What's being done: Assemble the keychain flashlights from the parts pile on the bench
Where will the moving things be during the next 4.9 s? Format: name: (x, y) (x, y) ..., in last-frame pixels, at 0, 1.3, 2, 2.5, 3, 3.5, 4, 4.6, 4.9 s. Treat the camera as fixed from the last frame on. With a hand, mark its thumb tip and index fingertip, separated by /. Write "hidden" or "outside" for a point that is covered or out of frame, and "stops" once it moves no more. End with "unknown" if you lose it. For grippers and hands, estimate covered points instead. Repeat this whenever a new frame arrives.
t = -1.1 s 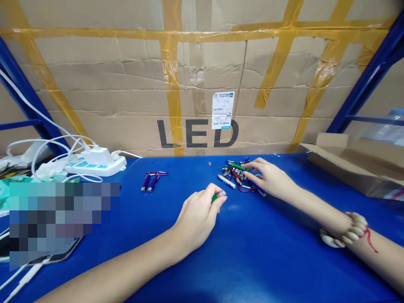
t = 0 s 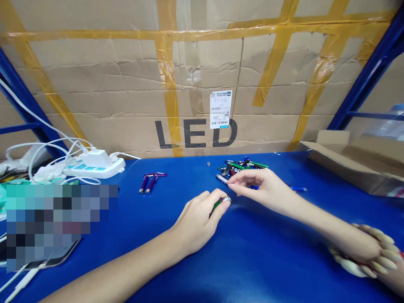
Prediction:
small silver end cap: (228, 183) (225, 193) (226, 194) (231, 209) (225, 196) (232, 206) (229, 207) (226, 196) (225, 195)
left hand: (226, 201)/(227, 208) (223, 196)/(226, 203) (223, 197)/(227, 201) (226, 213)/(227, 217) (223, 200)/(228, 201) (226, 208)/(232, 212) (224, 208)/(223, 213) (223, 200)/(229, 200) (220, 199)/(226, 200)
right hand: (228, 189)/(228, 187) (227, 199)/(224, 194) (227, 194)/(227, 196) (230, 209)/(233, 209) (225, 200)/(233, 205) (235, 204)/(233, 204) (226, 203)/(231, 208) (227, 193)/(230, 190) (237, 194)/(229, 195)

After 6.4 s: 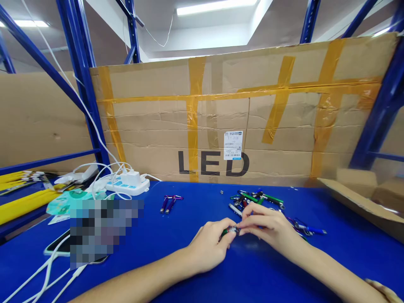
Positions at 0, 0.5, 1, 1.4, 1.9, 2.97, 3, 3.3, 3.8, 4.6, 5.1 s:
green keychain flashlight body: (227, 231) (230, 233) (229, 233) (228, 230) (220, 223) (223, 223) (223, 223) (223, 223) (222, 224) stops
left hand: (234, 233)/(240, 235) (235, 234)/(242, 240) (233, 233)/(241, 244) (233, 232)/(244, 235) (227, 220)/(233, 222) stops
right hand: (242, 228)/(237, 230) (244, 229)/(241, 235) (235, 233)/(239, 237) (233, 223)/(237, 233) (253, 198)/(261, 202) (253, 210)/(244, 205) (253, 210)/(245, 205) (253, 211)/(246, 207) (252, 209)/(251, 210) (246, 244)/(247, 245) (240, 233)/(235, 232)

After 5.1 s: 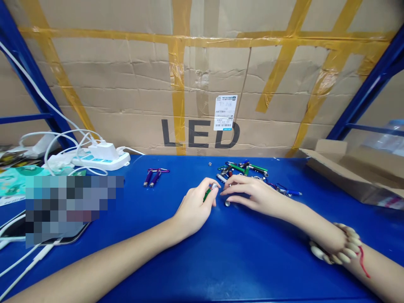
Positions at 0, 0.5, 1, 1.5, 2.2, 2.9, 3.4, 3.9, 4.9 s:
green keychain flashlight body: (208, 192) (210, 191) (210, 190) (210, 191) (210, 191) (211, 191) (210, 192) (212, 194) (217, 197)
small silver end cap: (227, 204) (227, 204) (225, 203) (227, 200) (223, 192) (227, 192) (225, 192) (225, 183) (228, 195)
left hand: (217, 188)/(221, 190) (215, 188)/(220, 189) (215, 188)/(220, 189) (216, 188)/(221, 190) (217, 189)/(221, 190) (218, 190)/(223, 192) (218, 190)/(223, 192) (220, 193)/(224, 193) (222, 200)/(228, 198)
right hand: (228, 200)/(223, 199) (229, 205)/(217, 201) (225, 206)/(222, 206) (228, 202)/(223, 201) (226, 196)/(222, 194) (226, 190)/(228, 194) (227, 192)/(224, 194) (230, 182)/(225, 183) (226, 196)/(229, 197)

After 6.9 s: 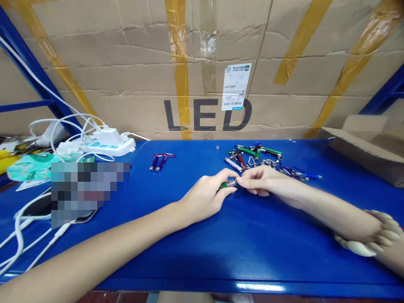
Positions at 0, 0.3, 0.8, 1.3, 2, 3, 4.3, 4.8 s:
green keychain flashlight body: (226, 184) (224, 181) (231, 191) (229, 188) (222, 179) (210, 170) stops
small silver end cap: (235, 181) (235, 178) (243, 192) (238, 188) hidden hidden hidden hidden
left hand: (234, 188)/(241, 181) (232, 181)/(235, 182) (237, 195)/(235, 197) (235, 192)/(236, 195) (232, 178)/(232, 177) (223, 162)/(224, 164) stops
right hand: (234, 184)/(241, 190) (236, 179)/(237, 175) (247, 192)/(245, 192) (237, 188)/(239, 189) (256, 145)/(261, 150) (235, 177)/(228, 153) (233, 162)/(229, 157) (247, 158)/(242, 158)

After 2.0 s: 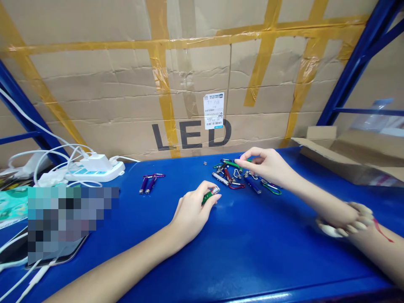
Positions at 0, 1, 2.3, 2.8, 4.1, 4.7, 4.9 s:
green keychain flashlight body: (208, 195) (196, 188) stops
left hand: (218, 194)/(218, 193) (208, 180)/(209, 181) (210, 180)/(210, 184) stops
right hand: (234, 162)/(240, 165) (221, 192)/(213, 169) (219, 178)/(216, 173) (231, 172)/(227, 173) (231, 181)/(229, 177) (231, 178)/(227, 177) (232, 178)/(227, 178)

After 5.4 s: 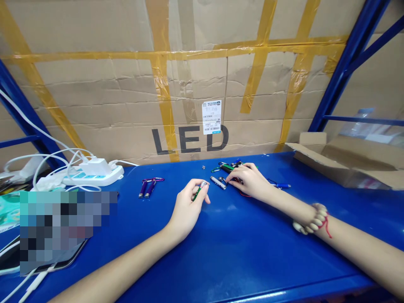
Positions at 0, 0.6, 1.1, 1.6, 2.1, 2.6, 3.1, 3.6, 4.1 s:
small silver end cap: (226, 181) (220, 178) (217, 191) (219, 197) (218, 195) (219, 195) (218, 195) (218, 194) (217, 190)
left hand: (210, 184)/(210, 186) (211, 188)/(213, 189) (212, 188)/(214, 192) (212, 188)/(214, 192) (213, 187)/(215, 192) (213, 189)/(215, 191) (214, 188)/(217, 192) stops
right hand: (229, 180)/(227, 183) (223, 177)/(222, 179) (220, 191)/(218, 192) (222, 192)/(220, 196) (221, 195)/(218, 196) (221, 195)/(219, 197) (220, 194)/(219, 196) (220, 194)/(218, 196) (220, 190)/(218, 191)

